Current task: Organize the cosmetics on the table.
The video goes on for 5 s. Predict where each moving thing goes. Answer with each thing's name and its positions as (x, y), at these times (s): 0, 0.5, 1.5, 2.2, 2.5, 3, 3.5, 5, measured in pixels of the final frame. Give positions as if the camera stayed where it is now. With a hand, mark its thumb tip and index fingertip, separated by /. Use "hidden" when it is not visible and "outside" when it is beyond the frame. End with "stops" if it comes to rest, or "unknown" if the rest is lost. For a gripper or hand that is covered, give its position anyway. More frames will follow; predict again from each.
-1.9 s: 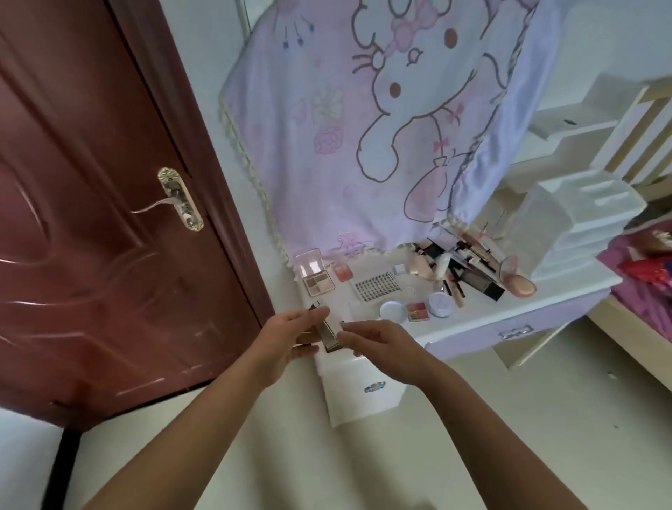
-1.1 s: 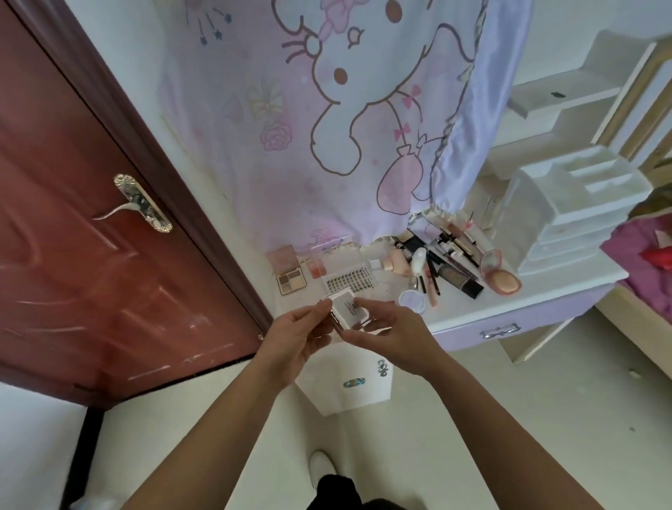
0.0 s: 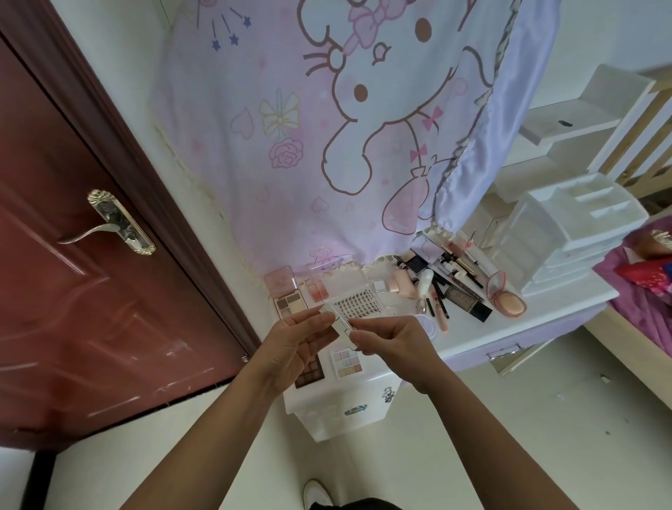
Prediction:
square two-tone powder compact: (340, 325) (351, 325) (352, 332) (342, 322) (327, 312) (316, 292) (340, 273) (346, 274)
left hand: (331, 318)/(341, 313) (348, 320)/(355, 314) (345, 319)/(351, 308) (338, 310)/(341, 298) (320, 303)/(326, 287) (311, 291)/(315, 282) (340, 280)/(339, 266) (322, 238)/(369, 258)
right hand: (352, 332)/(349, 319) (360, 341)/(353, 318) (357, 329)/(356, 311) (345, 324)/(344, 305) (336, 312)/(331, 309) (314, 307)/(329, 300) (351, 287)/(350, 277) (351, 294)/(334, 260)

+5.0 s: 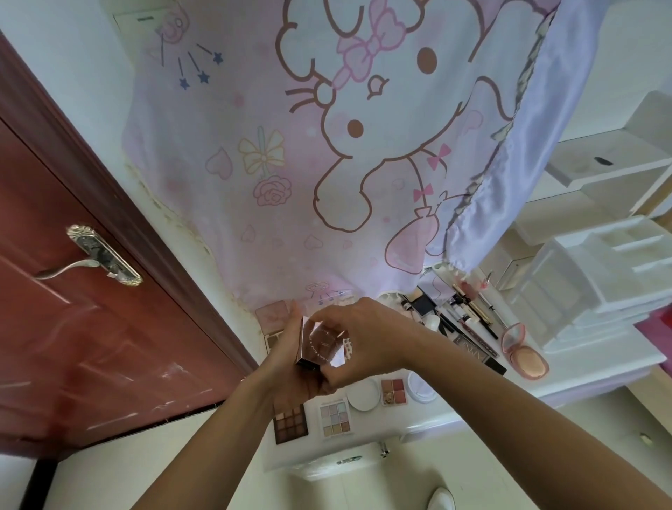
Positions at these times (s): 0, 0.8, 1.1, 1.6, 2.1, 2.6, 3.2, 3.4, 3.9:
square two-tone powder compact: (320, 345) (311, 349) (310, 356) (317, 362) (315, 357) (320, 346) (322, 344) (320, 342) (315, 344)
left hand: (297, 298)/(351, 322) (295, 306)/(345, 339) (295, 309)/(342, 330) (306, 316)/(346, 335) (305, 312)/(355, 348) (323, 317)/(343, 334) (324, 326)/(340, 335) (324, 331)/(340, 334) (324, 341)/(334, 322)
right hand: (320, 375)/(306, 328) (307, 370)/(303, 342) (305, 384)/(301, 339) (311, 400)/(305, 359) (323, 380)/(308, 354) (321, 366)/(306, 330) (317, 364)/(311, 328) (320, 364)/(315, 328) (327, 368)/(317, 307)

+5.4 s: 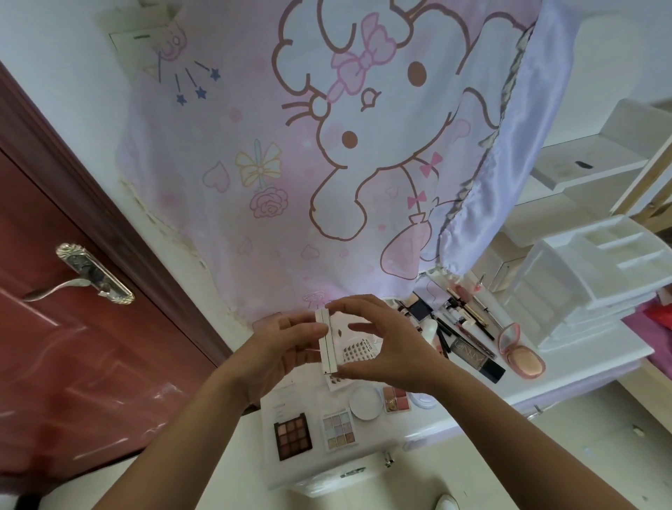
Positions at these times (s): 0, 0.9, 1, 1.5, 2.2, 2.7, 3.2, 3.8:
square two-tone powder compact: (328, 341) (341, 347) (343, 348) (350, 347) (344, 350) (342, 366) (363, 377) (318, 365)
left hand: (326, 331)/(339, 323) (354, 386)/(352, 317) (356, 389)/(353, 320) (348, 382)/(340, 320) (319, 344)/(328, 350) (317, 375)/(327, 375) (342, 398)/(346, 393) (294, 433)/(276, 420)
right hand: (335, 368)/(328, 304) (347, 349)/(327, 325) (347, 348)/(328, 328) (363, 338)/(354, 341) (376, 328)/(363, 318) (368, 357)/(364, 369) (380, 365)/(377, 366) (331, 348)/(327, 353)

